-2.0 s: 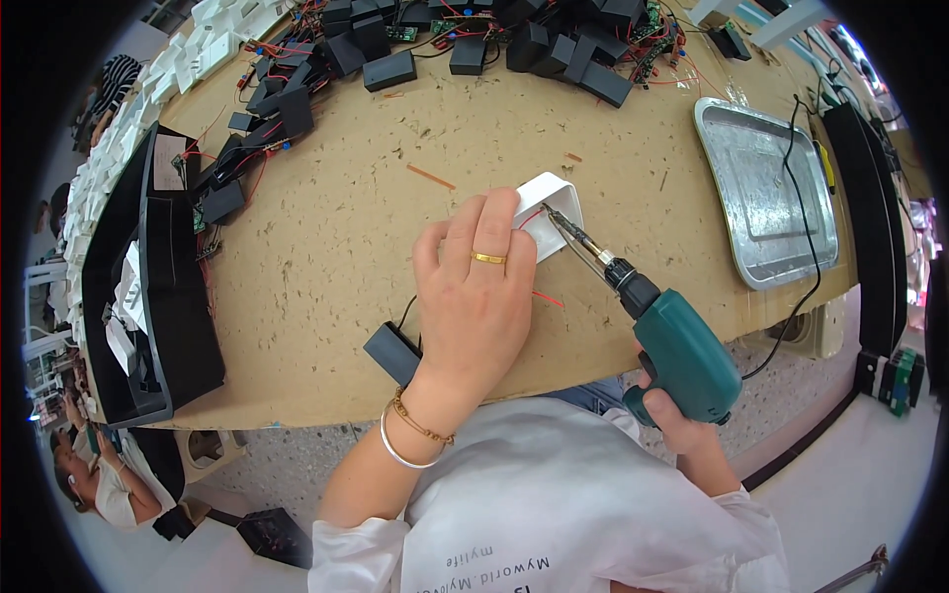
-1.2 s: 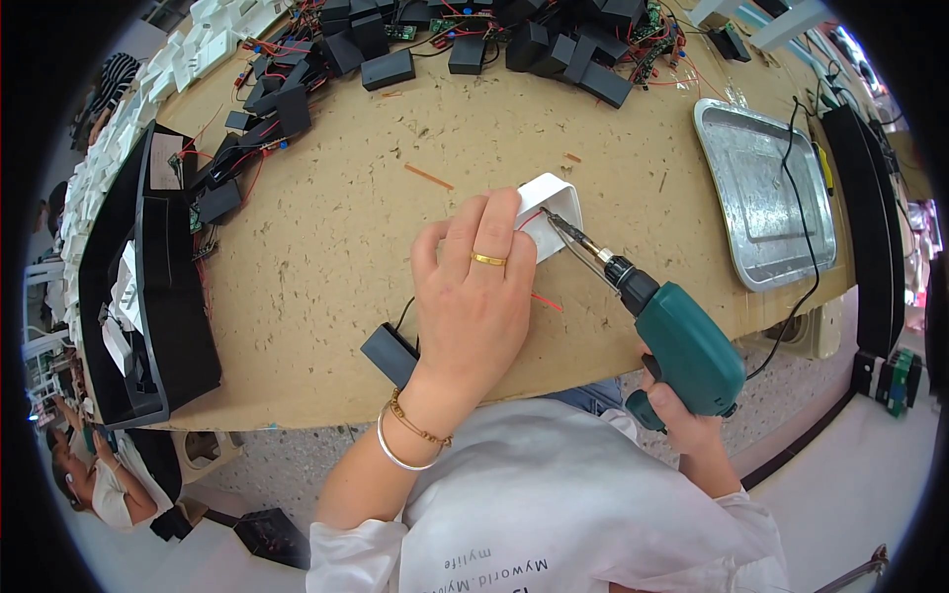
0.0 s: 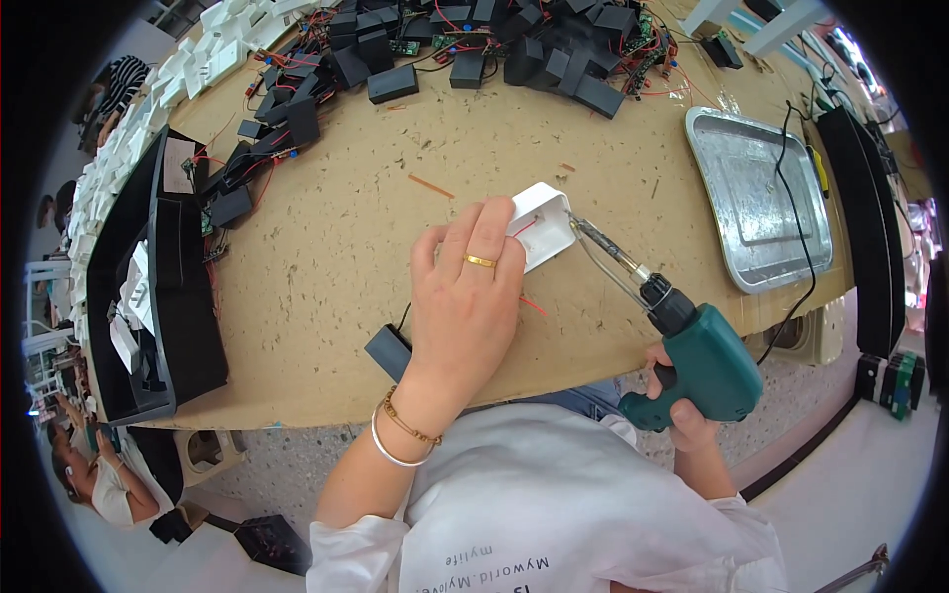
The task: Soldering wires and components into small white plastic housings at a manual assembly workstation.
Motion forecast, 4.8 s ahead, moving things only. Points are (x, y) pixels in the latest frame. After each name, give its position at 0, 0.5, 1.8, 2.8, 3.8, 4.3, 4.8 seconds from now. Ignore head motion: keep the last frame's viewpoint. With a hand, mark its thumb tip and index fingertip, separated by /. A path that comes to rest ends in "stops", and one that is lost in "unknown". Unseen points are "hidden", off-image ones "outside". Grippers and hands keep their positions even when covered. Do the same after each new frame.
green soldering gun: (707, 360) (695, 359) (670, 356) (708, 355) (704, 350) (691, 376) (678, 392)
white plastic housing: (535, 225) (523, 235) (526, 236) (525, 236) (511, 264) (513, 247) (519, 247)
black module with red wires: (390, 353) (381, 361) (381, 359) (381, 361) (371, 382) (384, 376) (384, 375)
left hand: (500, 264)/(502, 255) (487, 269)/(488, 260) (494, 271)/(495, 262) (494, 271)/(493, 259) (488, 287)/(481, 280) (504, 264)/(492, 268) (503, 261)/(494, 258)
right hand: (678, 410)/(659, 348) (670, 411)/(657, 351) (636, 404)/(641, 357) (685, 409)/(660, 347) (686, 403)/(660, 339) (671, 434)/(645, 363) (644, 442)/(636, 380)

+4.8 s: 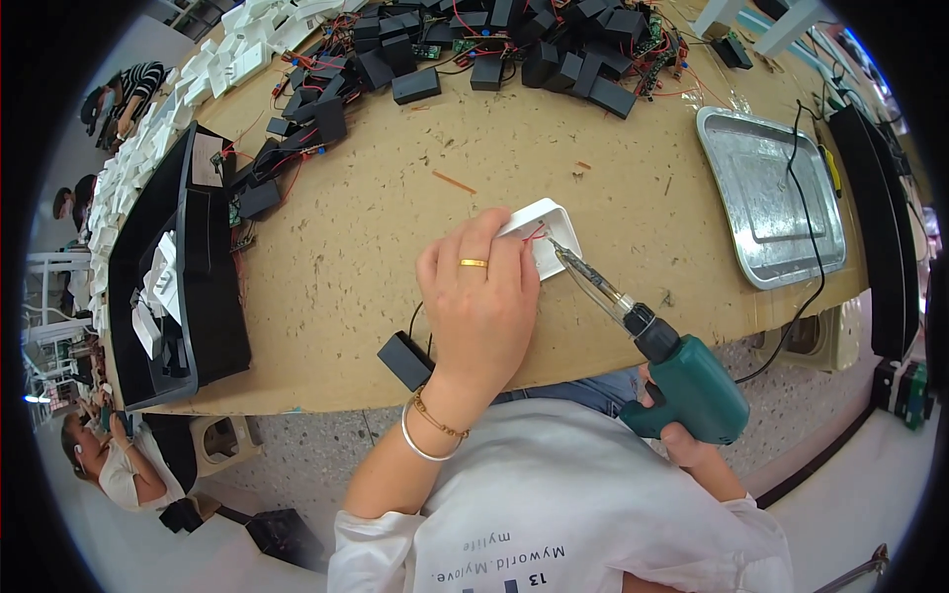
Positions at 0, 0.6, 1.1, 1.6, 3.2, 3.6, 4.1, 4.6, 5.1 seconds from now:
green soldering gun: (691, 385) (670, 367) (673, 364) (676, 364) (696, 372) (701, 368) (702, 361) (728, 322) (716, 285)
white plastic housing: (537, 240) (542, 243) (542, 240) (540, 239) (540, 239) (540, 239) (536, 246) (186, 210) hidden
black module with red wires: (405, 360) (407, 360) (406, 357) (406, 356) (404, 355) (404, 357) (395, 346) (243, 325) hidden
left hand: (521, 253)/(513, 250) (525, 256)/(519, 256) (527, 253)/(520, 245) (526, 251)/(518, 244) (525, 252)/(519, 241) (526, 254)/(518, 243) (524, 282)/(505, 213) (209, 260)/(170, 238) (189, 173)/(164, 183)
right hand: (657, 434)/(650, 375) (630, 413)/(637, 368) (631, 407)/(639, 364) (632, 402)/(642, 359) (663, 426)/(653, 358) (673, 416)/(656, 353) (676, 410)/(658, 346) (715, 372)/(690, 318) (727, 333)/(684, 299)

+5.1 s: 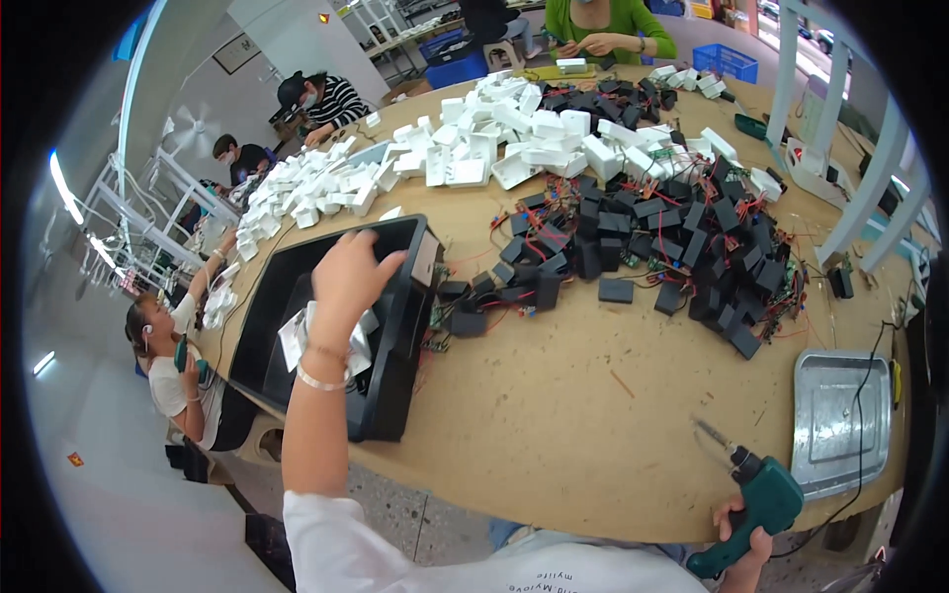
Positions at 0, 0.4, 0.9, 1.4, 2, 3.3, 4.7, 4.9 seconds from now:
green soldering gun: (767, 495) (791, 487) (793, 484) (793, 482) (791, 482) (792, 482) (768, 528) (737, 551)
white plastic housing: (467, 172) (502, 163) (496, 157) (652, 414) (641, 422) (641, 422) (650, 419) (654, 418)
black module with red wires: hidden hidden hidden hidden (546, 281) (465, 402) (545, 452) (545, 450)
left hand: (405, 258)/(375, 247) (521, 181)/(501, 157) (493, 163)/(477, 142) (635, 406)/(635, 383) (551, 284)/(529, 260) (551, 386)/(530, 367) (638, 436)/(638, 425) (642, 436)/(638, 429)
right hand: (761, 530)/(742, 501) (784, 529)/(761, 496) (783, 522)/(764, 491) (779, 519)/(764, 481) (777, 516)/(760, 483) (781, 516)/(764, 480) (734, 564)/(735, 519) (699, 580)/(707, 536)

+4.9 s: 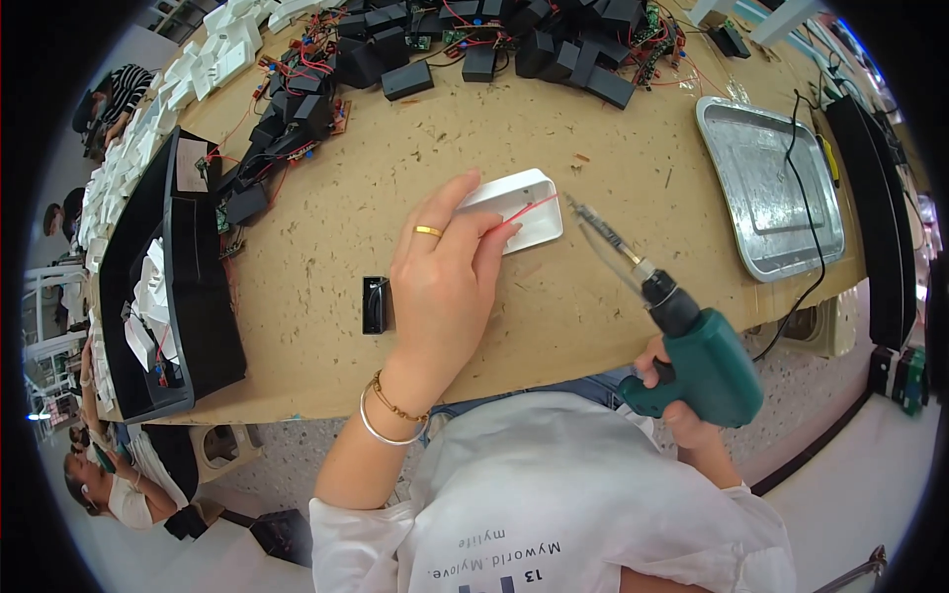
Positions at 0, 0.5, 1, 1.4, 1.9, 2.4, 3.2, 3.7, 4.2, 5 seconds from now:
green soldering gun: (707, 363) (668, 360) (662, 345) (662, 342) (669, 342) (670, 342) (671, 341) (673, 339) (677, 342) (670, 345)
right hand: (671, 415)/(656, 349) (628, 403)/(630, 360) (615, 391)/(628, 335) (616, 387)/(626, 339) (623, 383)/(632, 357) (629, 385)/(633, 339) (629, 384)/(633, 351) (628, 382)/(632, 340) (634, 393)/(632, 341) (629, 393)/(631, 340)

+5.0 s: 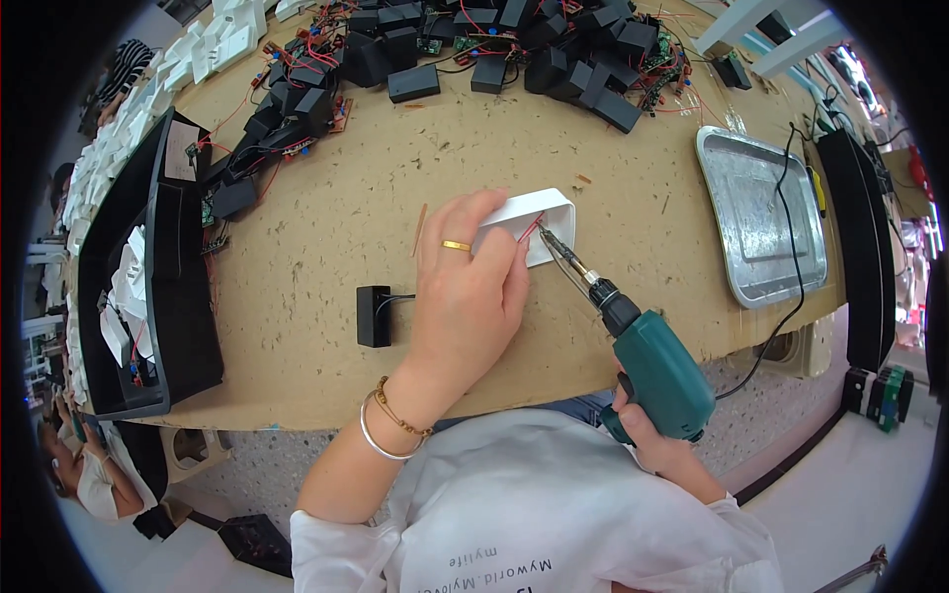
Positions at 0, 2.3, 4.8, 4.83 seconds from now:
green soldering gun: (658, 368) (663, 358) (678, 379) (681, 379)

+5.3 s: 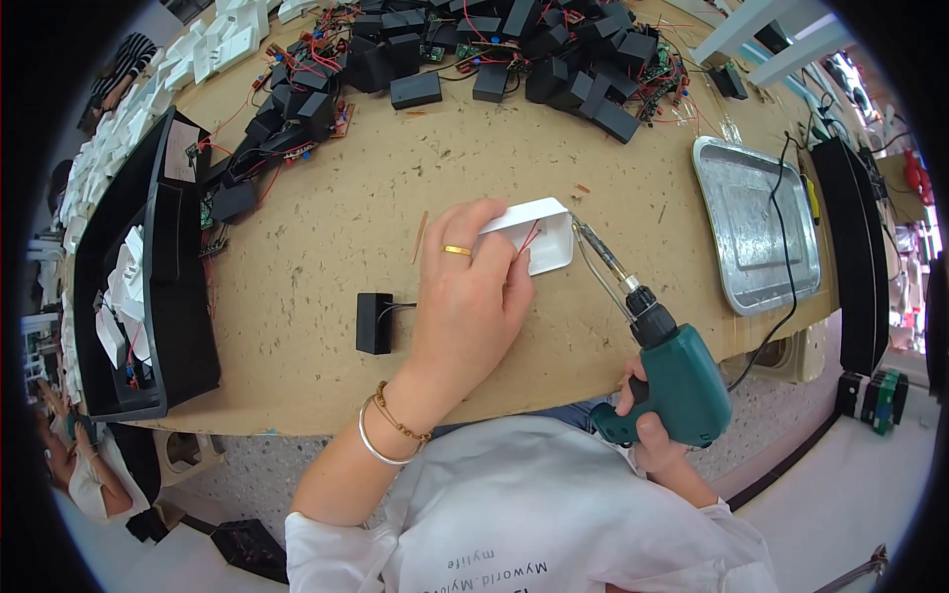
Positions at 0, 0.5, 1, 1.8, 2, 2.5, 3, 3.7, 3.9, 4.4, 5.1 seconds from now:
green soldering gun: (681, 380) (680, 371) (704, 305) (732, 282) (726, 285) (734, 283) (735, 284) (734, 290) (734, 319) (645, 357) (636, 345)
white plastic housing: (529, 237) (507, 237) (84, 278) hidden hidden hidden hidden hidden hidden hidden hidden
black module with red wires: (374, 323) (356, 324) (123, 371) hidden hidden hidden hidden hidden hidden hidden hidden
white plastic housing: hidden hidden hidden (225, 64) (228, 53) (497, 211) (471, 234) (471, 234) (479, 228) (488, 222) (493, 224)
black module with red wires: hidden hidden hidden hidden hidden hidden hidden (431, 380) (476, 287) (491, 271) (496, 273)
left hand: (519, 261)/(507, 259) (493, 292)/(475, 210) (91, 280)/(66, 295) (255, 58)/(231, 53) (217, 39)/(209, 37) (466, 226)/(472, 173) (212, 127)/(219, 101) (450, 273)/(446, 276) (479, 259)/(466, 260) (483, 252)/(466, 246) (479, 259)/(472, 250)
right hand: (641, 423)/(629, 364) (642, 419)/(628, 361) (708, 350)/(661, 318) (751, 338)/(690, 294) (738, 329)/(686, 299) (733, 329)/(690, 284) (730, 324)/(690, 281) (730, 335)/(686, 287) (723, 371)/(679, 314) (610, 412)/(605, 355) (600, 396)/(603, 340)

